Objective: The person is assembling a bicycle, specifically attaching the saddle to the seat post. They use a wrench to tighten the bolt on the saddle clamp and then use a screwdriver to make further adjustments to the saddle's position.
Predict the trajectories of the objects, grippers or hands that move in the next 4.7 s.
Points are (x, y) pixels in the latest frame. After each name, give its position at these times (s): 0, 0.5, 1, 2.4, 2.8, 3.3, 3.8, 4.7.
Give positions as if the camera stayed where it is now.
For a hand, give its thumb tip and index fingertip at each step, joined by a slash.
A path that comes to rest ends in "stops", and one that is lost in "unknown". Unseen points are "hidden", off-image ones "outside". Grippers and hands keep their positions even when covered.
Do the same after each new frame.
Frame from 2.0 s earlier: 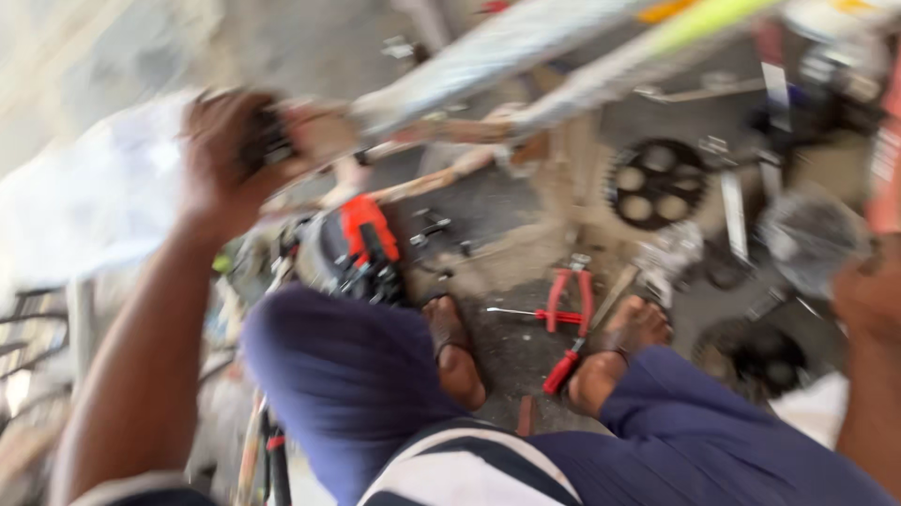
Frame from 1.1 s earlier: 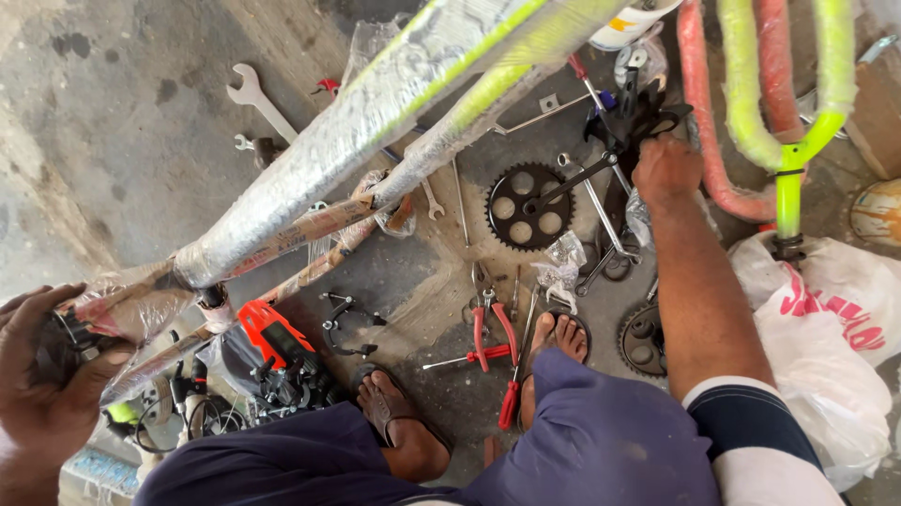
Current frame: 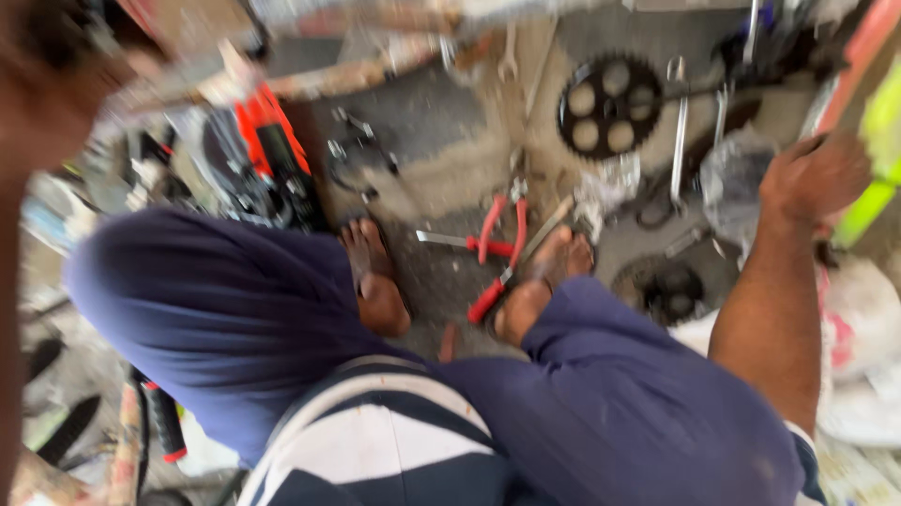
wrapped white and neon-green bicycle frame: hidden hidden (335, 5) outside outside outside outside outside
small silver wrench: hidden hidden hidden outside outside (482, 58) (244, 38) (319, 32)
right hand: (829, 137)/(841, 132) (608, 190)/(617, 184) (723, 113)/(741, 85) outside outside (473, 51)/(483, 46) (236, 6)/(243, 6) (319, 40)/(326, 40)

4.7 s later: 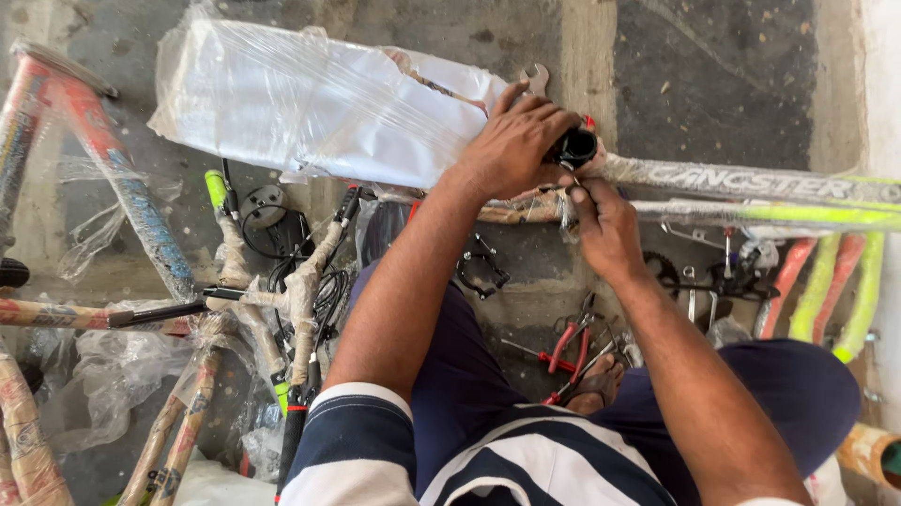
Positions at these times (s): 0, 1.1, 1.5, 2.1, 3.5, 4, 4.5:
right hand: (579, 189)/(574, 189) (585, 193)/(593, 197) (580, 189)/(576, 195) (585, 190)/(588, 200) (591, 189)/(600, 200) (581, 192)/(583, 198) (577, 189)/(578, 193)

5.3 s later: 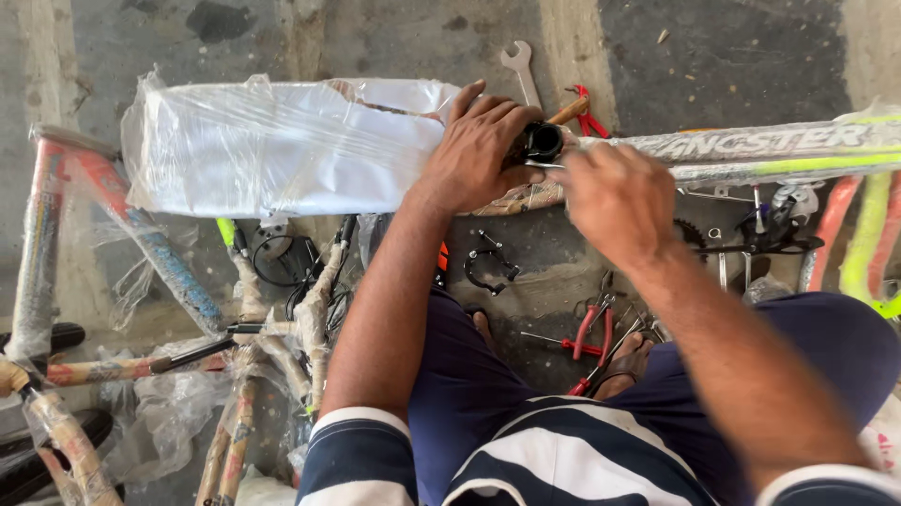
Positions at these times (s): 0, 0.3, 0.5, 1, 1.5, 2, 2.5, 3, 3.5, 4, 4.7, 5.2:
wrapped white and neon-green bicycle frame: (633, 149) (651, 153) (619, 149) (620, 155) (623, 158) (613, 148) (617, 160) (610, 159) (604, 154) (603, 160) (657, 154) (607, 153)
right hand: (559, 173)/(571, 177) (561, 176)/(581, 177) (553, 176)/(564, 178) (548, 174)/(560, 179) (544, 173)/(556, 172) (550, 176)/(567, 179) (553, 178)/(565, 171) (554, 184)/(560, 181) (539, 184)/(543, 186) (541, 186)/(546, 191) (558, 170)/(577, 174) (545, 178)/(554, 175)

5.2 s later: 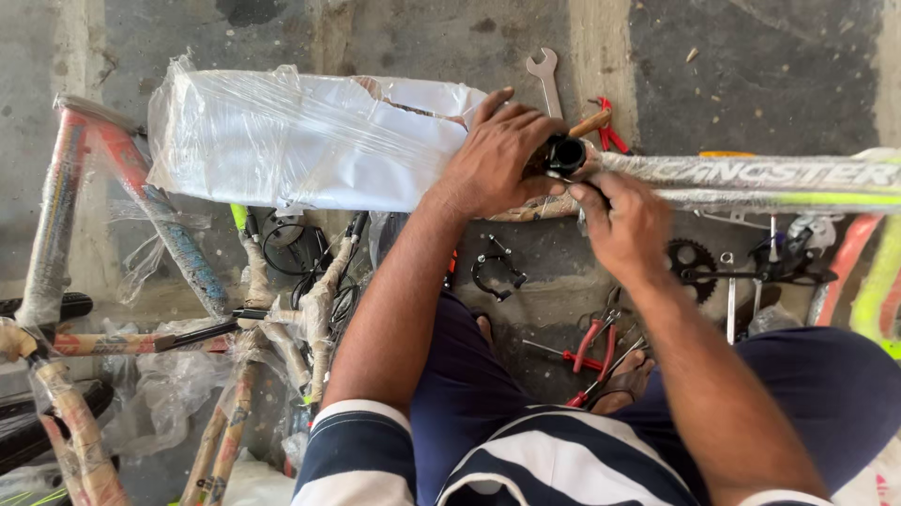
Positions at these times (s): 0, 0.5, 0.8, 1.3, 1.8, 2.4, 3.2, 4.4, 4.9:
wrapped white and neon-green bicycle frame: (636, 169) (657, 167) (642, 175) (645, 170) (631, 183) (398, 329) stops
small silver wrench: (567, 180) (575, 176) (575, 184) (573, 179) (593, 197) (565, 242) (541, 280) stops
bubble-wrapped black and green saddle with seat post: hidden hidden hidden hidden hidden hidden outside outside (264, 500)
left hand: (561, 197)/(562, 124) (557, 192)/(563, 127) (554, 195)/(564, 127) (556, 193)/(563, 127) (561, 202)/(562, 127) (363, 339)/(334, 322) (218, 411)/(212, 398) (336, 385)/(310, 363) (342, 425)/(332, 430)
right hand: (568, 189)/(577, 186) (574, 188)/(594, 188) (579, 188)/(602, 188) (578, 186)/(600, 184) (589, 210)/(597, 211) (564, 290)/(568, 266) (600, 341)/(602, 312) (604, 333)/(598, 311) (596, 306)/(603, 283)

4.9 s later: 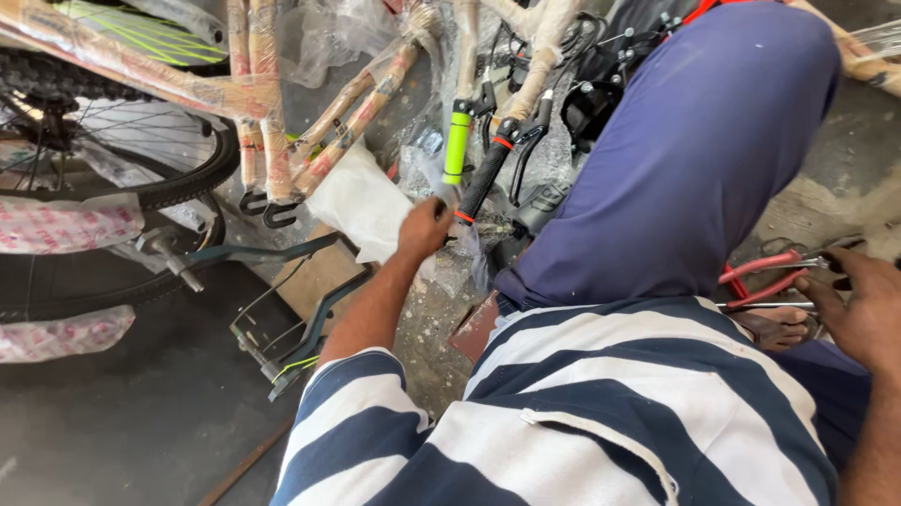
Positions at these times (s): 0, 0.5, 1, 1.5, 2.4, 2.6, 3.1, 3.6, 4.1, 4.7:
wrapped white and neon-green bicycle frame: (866, 56) (866, 56) (866, 56) (866, 56) (866, 56) (866, 56) (866, 56) outside outside outside
bubble-wrapped black and green saddle with seat post: (380, 211) (370, 209) (348, 206) (294, 97) hidden hidden hidden hidden hidden hidden
left hand: (456, 209)/(441, 209) (437, 225)/(430, 239) (410, 242)/(370, 232) (374, 182)/(355, 149) outside outside outside outside outside outside
right hand: (801, 281)/(834, 265) (791, 276)/(827, 260) (765, 230)/(793, 193) (775, 236)/(811, 181) outside unknown

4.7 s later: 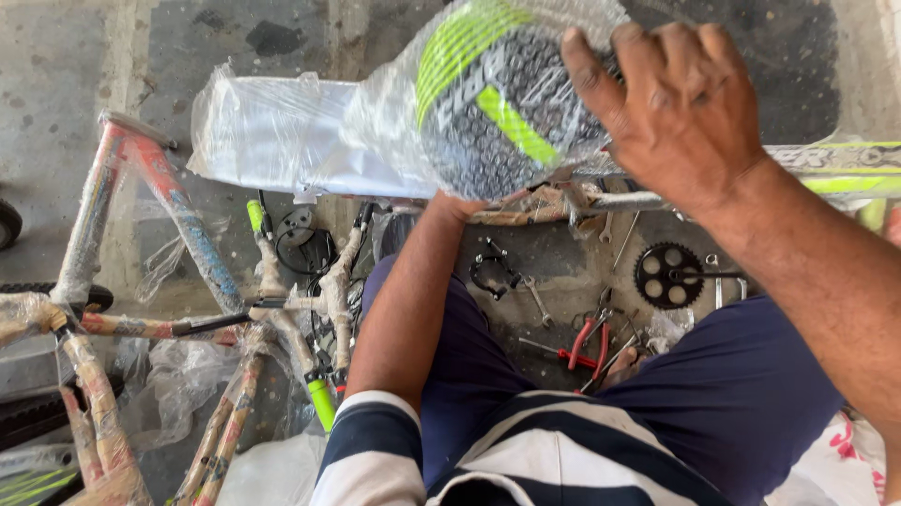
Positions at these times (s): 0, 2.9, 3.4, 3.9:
wrapped white and neon-green bicycle frame: (598, 169) (597, 153) (582, 146) (592, 158)
bubble-wrapped black and green saddle with seat post: (514, 105) hidden (512, 64) (510, 97)
left hand: (517, 172)/(530, 160) (521, 162)/(528, 137) (518, 159)/(527, 138) (517, 168)/(527, 150)

